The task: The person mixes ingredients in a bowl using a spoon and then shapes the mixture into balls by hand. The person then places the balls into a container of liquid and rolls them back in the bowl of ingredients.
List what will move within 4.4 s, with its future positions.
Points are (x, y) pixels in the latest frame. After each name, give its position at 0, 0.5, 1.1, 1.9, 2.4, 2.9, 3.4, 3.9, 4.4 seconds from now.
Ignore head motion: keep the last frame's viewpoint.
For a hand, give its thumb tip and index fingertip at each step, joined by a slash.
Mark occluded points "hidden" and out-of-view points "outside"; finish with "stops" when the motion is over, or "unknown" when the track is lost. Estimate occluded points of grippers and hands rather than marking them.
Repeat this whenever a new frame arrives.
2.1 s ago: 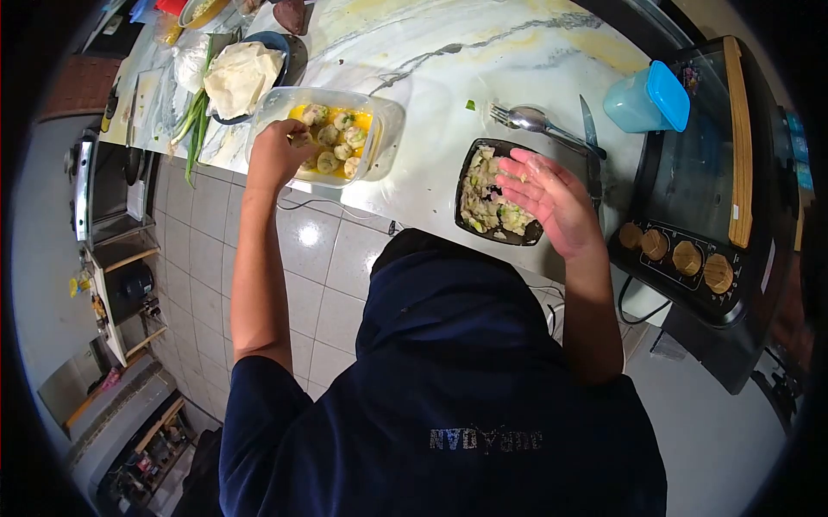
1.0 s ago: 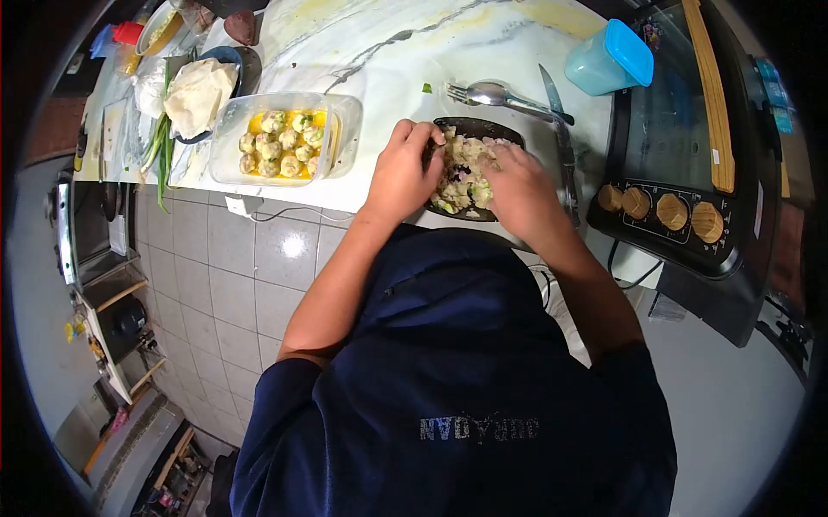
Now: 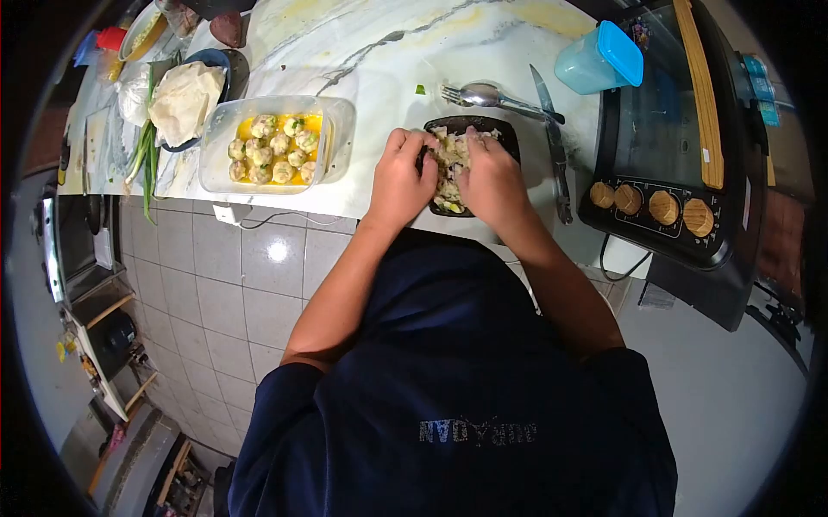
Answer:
right hand: (470, 167)/(466, 136) (454, 173)/(452, 173) (451, 170)/(453, 170) (452, 175)/(452, 168) (452, 172)/(452, 166) (450, 172)/(448, 169) (469, 181)/(458, 168) (482, 158)/(471, 146) (465, 177)/(465, 177)

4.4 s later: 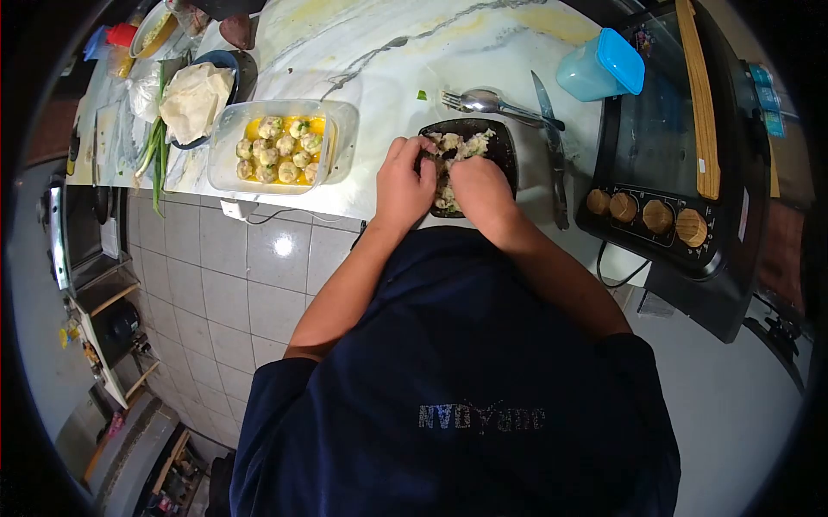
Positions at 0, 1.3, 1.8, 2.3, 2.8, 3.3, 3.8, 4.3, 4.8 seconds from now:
pale filling ball with green flecks: hidden (474, 156) (483, 149) (490, 157) (490, 154) (497, 153) (493, 159) (494, 159) (502, 154)
left hand: (425, 161)/(428, 149) (476, 172)/(466, 138) (476, 169)/(478, 133) (483, 175)/(489, 142) (489, 178)/(496, 136) (489, 175)/(491, 142) (491, 178)/(497, 142) (492, 178)/(503, 137) (488, 170)/(503, 138)
right hand: (463, 182)/(463, 182) (492, 155)/(471, 145) (489, 150)/(471, 139) (508, 149)/(486, 142) (494, 158)/(476, 148) (499, 154)/(483, 148) (501, 156)/(482, 153) (500, 157)/(483, 150) (490, 159)/(478, 153)

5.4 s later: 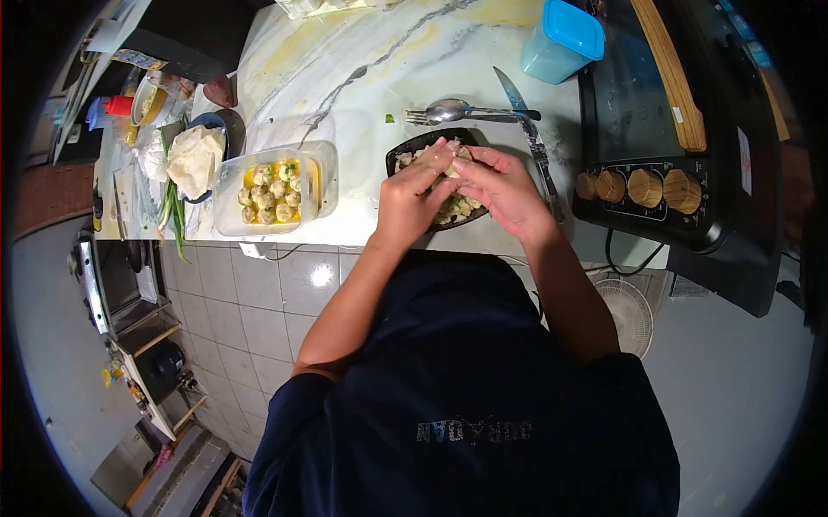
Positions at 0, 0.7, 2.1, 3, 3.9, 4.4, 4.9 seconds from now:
pale filling ball with green flecks: (457, 163) (453, 175) (449, 161) (430, 175) (447, 158) stops
left hand: (456, 183)/(456, 149) (458, 197)/(461, 157) (456, 182)/(458, 151) (440, 193)/(440, 153) (447, 182)/(446, 139) (453, 175)/(446, 141) (461, 180)/(454, 145)
right hand: (461, 161)/(450, 156) (458, 176)/(446, 174) (446, 164)/(435, 165) (430, 176)/(421, 175) (447, 165)/(434, 162) (450, 161)/(439, 162) (457, 158)/(442, 156)

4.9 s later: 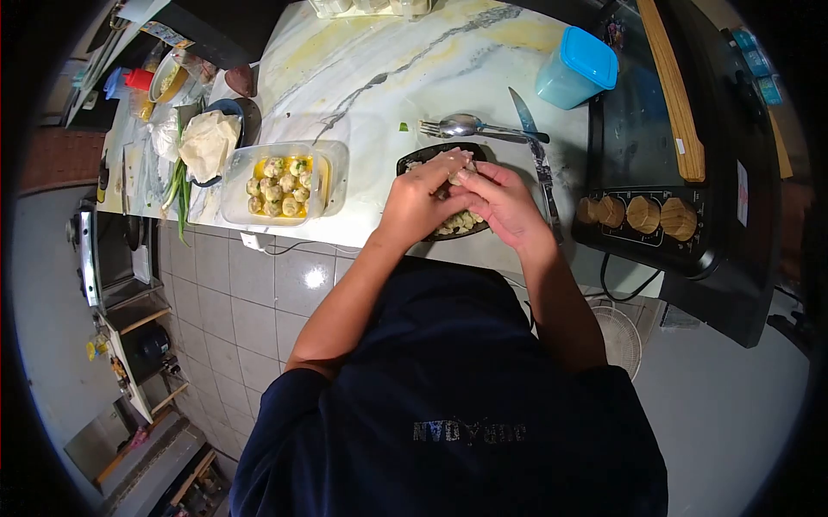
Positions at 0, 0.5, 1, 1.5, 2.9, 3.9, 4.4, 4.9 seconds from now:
pale filling ball with green flecks: (462, 173) (463, 172) (457, 177) (439, 181) (310, 162) stops
left hand: (468, 193)/(465, 158) (467, 198)/(464, 154) (459, 190)/(456, 156) (437, 198)/(434, 165) (305, 182)/(297, 180) (407, 177)/(406, 161) (444, 201)/(441, 169) (446, 191)/(438, 180)
right hand: (467, 170)/(452, 168) (469, 171)/(454, 169) (464, 175)/(449, 176) (443, 180)/(428, 182) (473, 165)/(472, 148) (469, 212)/(468, 210) (467, 171)/(456, 163) (458, 178)/(449, 170)

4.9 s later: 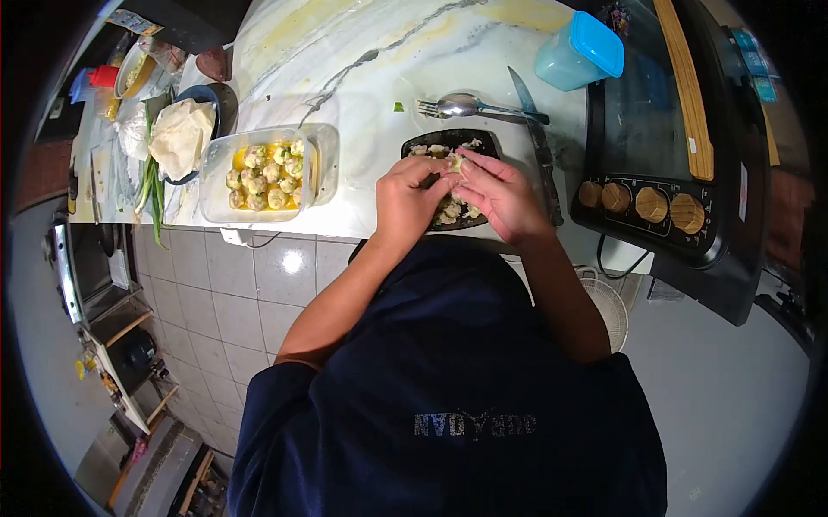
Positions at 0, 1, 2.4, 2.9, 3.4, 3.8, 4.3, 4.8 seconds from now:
lumpy filling ball with scallion: (454, 164) (458, 166) (463, 172) (471, 172) (473, 184) (472, 180) (471, 169) (461, 195)
left hand: (454, 178)/(445, 165) (455, 176)/(448, 155) (445, 182)/(447, 174) (452, 185)/(455, 172) (467, 201)/(473, 162) (463, 196)/(468, 171) (464, 183)/(473, 159) (440, 177)/(447, 154)
right hand: (467, 164)/(455, 155) (480, 159)/(459, 153) (484, 171)/(465, 158) (472, 178)/(461, 162) (494, 179)/(469, 168) (496, 172)/(474, 161) (480, 161)/(463, 154) (471, 202)/(468, 196)

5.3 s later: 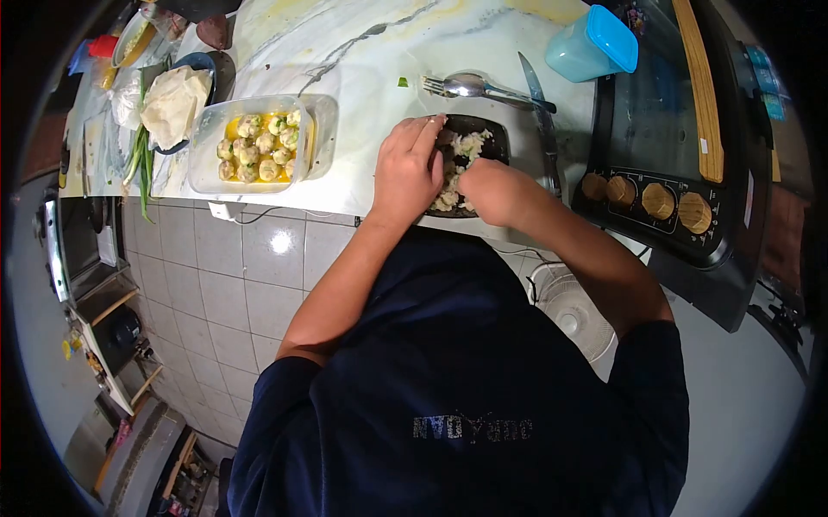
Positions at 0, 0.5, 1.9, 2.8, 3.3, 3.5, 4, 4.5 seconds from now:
lumpy filling ball with scallion: (469, 179) (476, 183) (475, 148) (477, 145) (474, 142) (474, 139) (474, 150) (479, 157)
left hand: (430, 149)/(442, 116) (433, 150)/(446, 115) (469, 158)/(454, 125) (477, 161)/(472, 121) (474, 163)/(472, 129) (472, 162)/(467, 123) (471, 177)/(481, 132) (478, 179)/(491, 133)
right hand: (474, 193)/(476, 196) (480, 202)/(465, 190) (486, 134)/(468, 123) (483, 129)/(470, 122) (491, 133)/(471, 121) (479, 143)/(466, 132) (476, 161)/(458, 153) (484, 153)/(464, 149)

